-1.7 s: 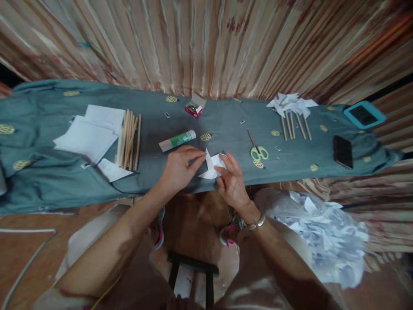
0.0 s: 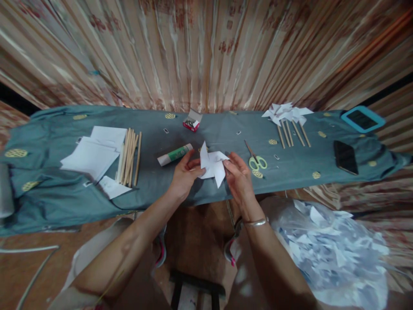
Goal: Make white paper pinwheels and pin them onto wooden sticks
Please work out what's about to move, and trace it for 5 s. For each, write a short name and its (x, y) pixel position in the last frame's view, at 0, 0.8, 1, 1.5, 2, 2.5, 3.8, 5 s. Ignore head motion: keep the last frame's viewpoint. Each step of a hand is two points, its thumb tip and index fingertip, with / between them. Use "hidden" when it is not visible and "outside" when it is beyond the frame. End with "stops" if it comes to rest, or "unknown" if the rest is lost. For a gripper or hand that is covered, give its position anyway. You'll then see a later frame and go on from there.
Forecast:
white paper pinwheel: (212, 164) (210, 163) (208, 164) (209, 163) (209, 163) (204, 159) (175, 151) (186, 153)
left hand: (207, 170)/(197, 150) (212, 167)/(208, 165) (209, 167)/(207, 166) (210, 166)/(208, 166) (211, 166)/(208, 166) (206, 161)/(202, 160) (175, 151)/(179, 152) (187, 153)/(187, 154)
right hand: (225, 161)/(229, 154) (212, 165)/(218, 155) (210, 167)/(217, 154) (210, 166)/(216, 155) (210, 166)/(216, 157) (221, 160)/(221, 153) (190, 125)/(188, 126) (206, 147)/(205, 148)

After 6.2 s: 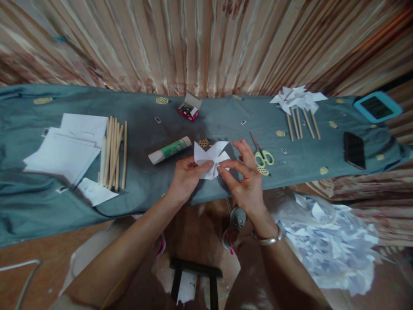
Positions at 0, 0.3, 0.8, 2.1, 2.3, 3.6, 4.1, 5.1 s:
white paper pinwheel: (212, 159) (213, 160) (213, 161) (170, 132) (168, 132) (187, 145) (205, 150) (213, 156)
small metal thumbtack: (218, 166) (216, 166) (216, 166) (213, 146) (210, 144) (208, 165) (215, 164) (216, 161)
left hand: (216, 163)/(212, 162) (216, 165)/(212, 166) (218, 166)/(213, 167) (174, 135)/(168, 137) (172, 136)/(165, 137) (189, 149)/(187, 146) (208, 154)/(205, 154) (219, 159)/(215, 158)
right hand: (221, 168)/(218, 170) (220, 168)/(218, 169) (219, 167)/(217, 169) (226, 154)/(222, 152) (212, 146)/(209, 144) (209, 167)/(208, 168) (220, 166)/(217, 168) (221, 163)/(219, 166)

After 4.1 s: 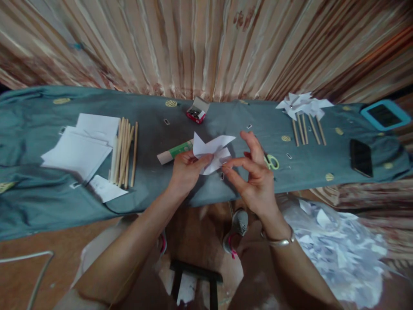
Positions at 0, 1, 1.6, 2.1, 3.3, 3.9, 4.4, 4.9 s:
white paper pinwheel: (213, 152) (221, 158) stops
left hand: (217, 156)/(213, 156) (227, 161)/(222, 160) (228, 163)/(222, 163) (231, 164)/(225, 161) (228, 163)/(223, 163) stops
right hand: (227, 168)/(225, 170) (228, 165)/(226, 168) (228, 166)/(228, 168) (228, 165)/(229, 166) (226, 164)/(236, 145) (225, 163)/(234, 148) (225, 164)/(232, 152) (225, 163)/(231, 151)

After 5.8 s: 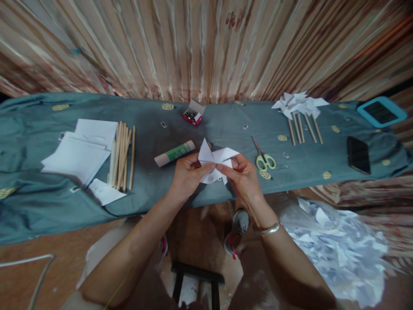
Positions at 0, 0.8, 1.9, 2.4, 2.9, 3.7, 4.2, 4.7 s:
white paper pinwheel: (216, 161) (210, 167) (219, 172) (217, 203) (213, 205) (211, 199) (210, 197) (209, 192)
wooden stick: (125, 158) (125, 158) (146, 159) (206, 219) (208, 214) (209, 214) (209, 216) (209, 226)
small metal thumbtack: hidden (212, 167) (221, 173) hidden hidden hidden hidden hidden
left hand: (220, 165)/(214, 162) (162, 143)/(168, 142) (152, 158)/(152, 152) (214, 211)/(213, 209) (206, 207)/(209, 211) (216, 211)/(219, 210) (215, 210)/(219, 210) (215, 214)/(216, 216)
right hand: (216, 165)/(222, 156) (212, 168)/(216, 158) (222, 174)/(223, 166) (225, 204)/(223, 202) (218, 206)/(218, 204) (217, 200)/(213, 192) (218, 195)/(214, 193) (214, 189)/(208, 188)

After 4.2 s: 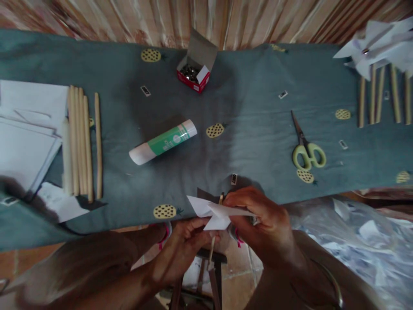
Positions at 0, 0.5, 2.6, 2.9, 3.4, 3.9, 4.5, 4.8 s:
white paper pinwheel: (218, 213) (217, 204) (220, 198) (220, 195) (228, 178) (219, 177) (251, 200) (244, 255)
wooden stick: (215, 234) (215, 260) (225, 292) (229, 306) (236, 292) outside (174, 252) (208, 254)
small metal thumbtack: hidden hidden (220, 198) (220, 195) (228, 177) (217, 175) (256, 201) hidden
left hand: (225, 232)/(229, 226) (225, 244)/(224, 238) (234, 259)/(228, 237) (243, 262)/(234, 237) (256, 263)/(241, 229) (241, 294)/(233, 262) (189, 236)/(193, 205) (228, 247)/(221, 224)
right hand: (229, 210)/(224, 209) (225, 200)/(215, 198) (215, 204)/(219, 195) (223, 207)/(225, 191) (232, 183)/(234, 176) (214, 180)/(224, 172) (254, 211)/(248, 190) (248, 272)/(244, 248)

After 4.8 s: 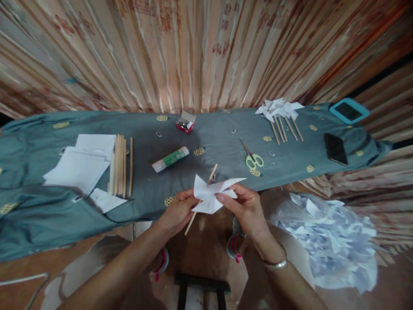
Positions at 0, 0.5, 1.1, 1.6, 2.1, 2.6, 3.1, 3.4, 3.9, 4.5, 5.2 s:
white paper pinwheel: (215, 194) (227, 199) (227, 197) (221, 204) (215, 203) (216, 202) (216, 202) (215, 202) (214, 200) (213, 192) (203, 185)
wooden stick: (200, 201) (211, 202) (213, 205) (206, 215) (206, 214) (207, 214) (206, 214) (206, 215) (206, 214) (204, 213) (190, 223)
left hand: (209, 197)/(207, 196) (219, 201)/(215, 202) (218, 197)/(213, 212) (211, 208)/(208, 217) (211, 208)/(209, 217) (210, 208)/(208, 218) (210, 208)/(207, 219) (209, 209)/(207, 219) (210, 209)/(208, 219) (210, 209)/(209, 213) (202, 208)/(201, 209)
right hand: (216, 197)/(216, 193) (239, 202)/(234, 201) (239, 202)/(234, 196) (230, 207)/(227, 203) (226, 205)/(222, 200) (226, 204)/(221, 198) (226, 203)/(220, 197) (226, 204)/(220, 197) (225, 201)/(219, 197) (219, 191)/(216, 188) (207, 186)/(210, 186)

